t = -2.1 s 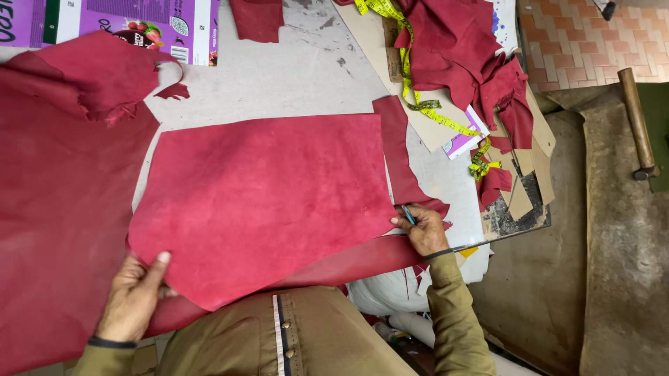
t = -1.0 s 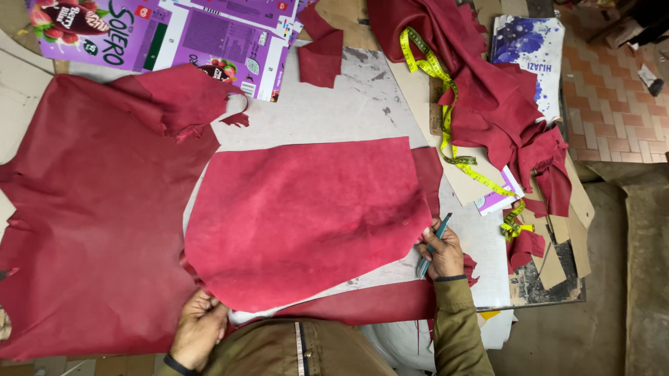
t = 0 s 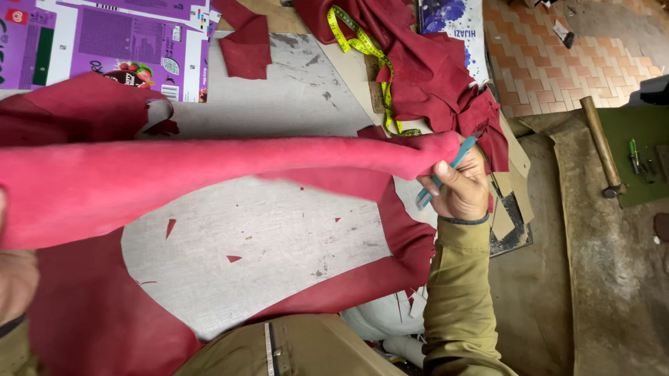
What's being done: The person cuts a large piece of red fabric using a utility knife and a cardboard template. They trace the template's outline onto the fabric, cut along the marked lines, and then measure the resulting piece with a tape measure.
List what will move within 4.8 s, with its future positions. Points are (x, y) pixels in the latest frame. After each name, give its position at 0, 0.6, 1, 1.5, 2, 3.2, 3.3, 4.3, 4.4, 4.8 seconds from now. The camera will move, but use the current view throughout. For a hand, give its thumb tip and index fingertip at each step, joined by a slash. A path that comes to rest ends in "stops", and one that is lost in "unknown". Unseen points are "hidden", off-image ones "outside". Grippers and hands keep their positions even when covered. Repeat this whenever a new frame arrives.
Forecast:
cut red leather panel: (219, 172) (225, 239) (221, 189) (220, 182) (344, 177) (259, 157) (255, 161) (458, 45) (434, 62) (435, 38)
blue utility knife: (446, 171) (382, 262) (378, 208) (324, 240) (333, 237) (339, 218) stops
crumpled red leather piece: (382, 37) (382, 37) (382, 37) (382, 37) (382, 37) outside outside outside stops
stack of folded red leather pieces: hidden hidden hidden hidden hidden (425, 9) (425, 9) (425, 9) (425, 9) (428, 37)
left hand: (48, 216)/(48, 199) (123, 294)/(98, 271) (93, 214)/(31, 210) (195, 196)/(168, 187) (310, 222)/(292, 184) (236, 179)/(231, 163) (236, 179)/(230, 163) (285, 185)/(274, 163) (288, 191)/(276, 168) (294, 193)/(283, 170)
right hand: (440, 167)/(435, 159) (361, 265)/(365, 257) (352, 199)/(367, 174) (312, 234)/(316, 214) (317, 247)/(329, 219) unknown

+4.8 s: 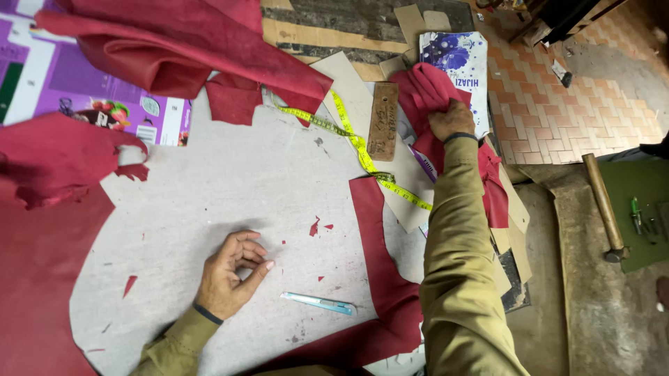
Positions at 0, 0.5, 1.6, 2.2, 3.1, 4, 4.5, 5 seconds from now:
cut red leather panel: (434, 94) (429, 82) (370, 126) stops
large red leather hide: (42, 261) (42, 261) (42, 261) outside (86, 339) (110, 358) (56, 345) (123, 353)
blue utility knife: (321, 303) (321, 303) (301, 314) (423, 303) (420, 266) (415, 278) stops
stack of folded red leather pieces: (423, 117) (424, 111) (357, 133) stops
left hand: (271, 264)/(260, 237) (275, 264)/(266, 246) outside/(175, 375) outside outside unknown
right hand: (426, 112)/(438, 101) (437, 105)/(443, 93) (317, 322)/(310, 302) (406, 304)/(416, 300) (393, 274)/(411, 260) outside/(350, 358) (218, 334)/(262, 279) outside/(199, 299)

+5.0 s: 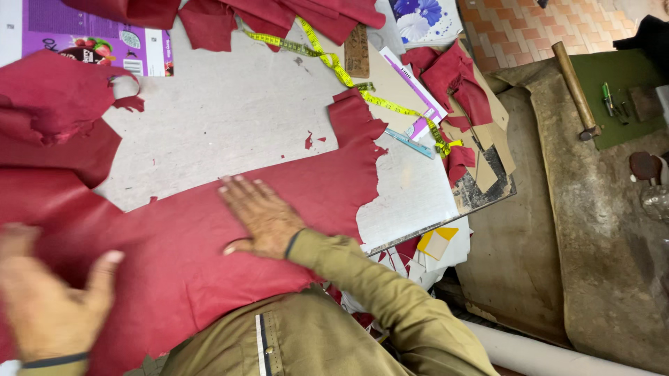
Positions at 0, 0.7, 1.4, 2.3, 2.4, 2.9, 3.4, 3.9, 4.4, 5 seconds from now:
large red leather hide: (167, 256) (76, 239) stops
long cream cardboard template: (382, 89) (385, 83) (447, 65) (259, 219) (253, 217) (245, 215) stops
right hand: (226, 256)/(224, 188) (394, 111)/(420, 91) (523, 60)/(515, 51) (357, 146)/(346, 143) (342, 151)/(332, 148) (356, 203)/(351, 185) (362, 201)/(362, 169) (346, 209)/(346, 187) stops

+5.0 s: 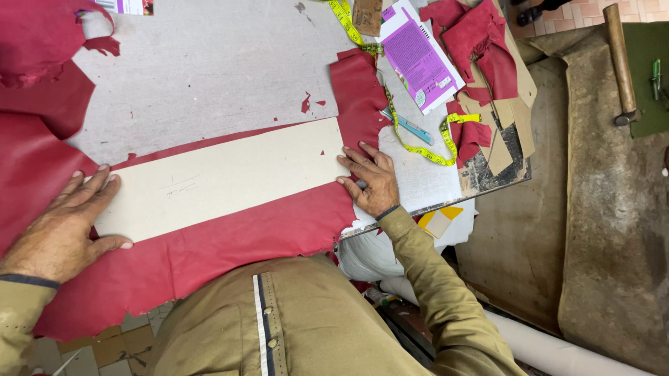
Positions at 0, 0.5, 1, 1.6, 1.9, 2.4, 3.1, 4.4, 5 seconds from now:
long cream cardboard template: (225, 178) (225, 176) (231, 172) (219, 177) (226, 174) (243, 169) (247, 168) (256, 157) (246, 166)
left hand: (131, 244)/(115, 177) (134, 243)/(119, 176) (131, 241)/(112, 184) (133, 244)/(114, 182) (135, 241)/(119, 177) (156, 231)/(143, 169) (159, 229)/(147, 168) (154, 227)/(131, 165) (156, 227)/(142, 170)
right hand: (338, 181)/(340, 159) (340, 180)/(342, 157) (338, 176)/(357, 135) (346, 182)/(352, 144) (346, 179)/(345, 155) (367, 167)/(360, 151) (354, 167)/(360, 148) (335, 174)/(350, 147) (339, 175)/(355, 149)

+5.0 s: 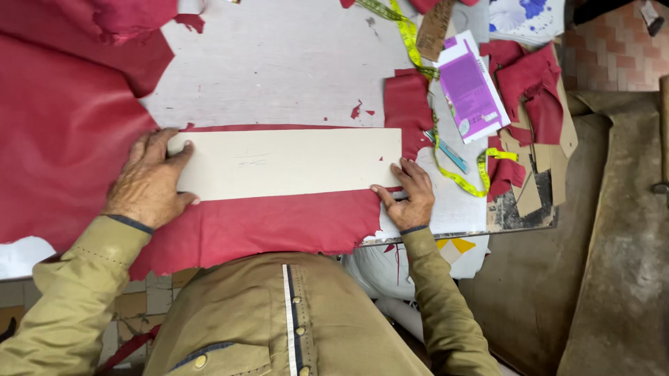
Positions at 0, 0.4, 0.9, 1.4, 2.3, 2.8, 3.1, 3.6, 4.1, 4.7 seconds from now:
blue utility knife: (448, 153) (448, 153) (448, 142) (443, 123) (424, 126) (409, 140) (405, 140) (406, 180) (412, 216) (398, 185)
left hand: (198, 204)/(197, 148) (315, 198)/(326, 164) (329, 176)/(341, 161) (366, 185)/(394, 143) (378, 180)/(396, 136) (382, 182)/(400, 130) (383, 186)/(400, 130) (382, 185)/(401, 127) (385, 188)/(400, 129) (243, 191)/(231, 161)
right hand: (374, 189)/(395, 167) (378, 189)/(398, 169) (457, 151)/(460, 134) (455, 128)/(448, 120) (428, 126)/(418, 120) (412, 145)/(418, 130) (409, 144)/(413, 134) (407, 179)/(411, 165) (419, 219)/(418, 205) (387, 181)/(396, 172)

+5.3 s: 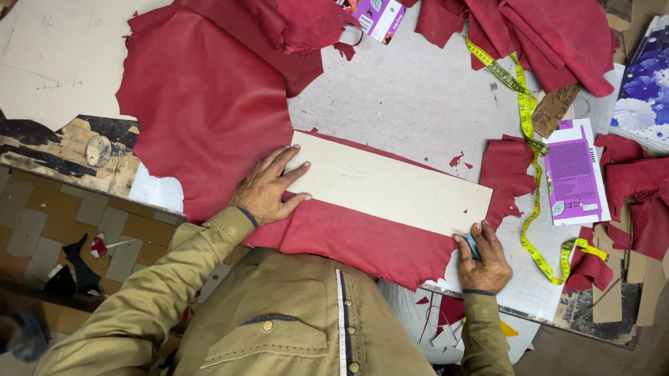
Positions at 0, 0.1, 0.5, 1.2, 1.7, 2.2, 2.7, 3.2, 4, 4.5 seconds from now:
blue utility knife: (471, 245) (471, 245) (473, 249) (489, 242) (309, 132) (311, 129) (431, 165) (476, 197) (273, 144) (273, 145)
left hand: (308, 199)/(308, 165) (307, 199)/(307, 166) (307, 201)/(308, 169) (307, 198)/(308, 166) (303, 195)/(305, 163) (302, 193)/(303, 164) (307, 192)/(306, 164) (310, 192)/(310, 166) (316, 149)/(311, 144) (314, 150)/(314, 144)
right hand: (456, 236)/(475, 226) (455, 236)/(474, 225) (458, 240)/(479, 229) (470, 237)/(489, 227) (321, 146)/(308, 132) (328, 141)/(314, 129) (437, 170)/(432, 168) (463, 204)/(468, 186) (267, 152)/(278, 134) (267, 149)/(276, 136)

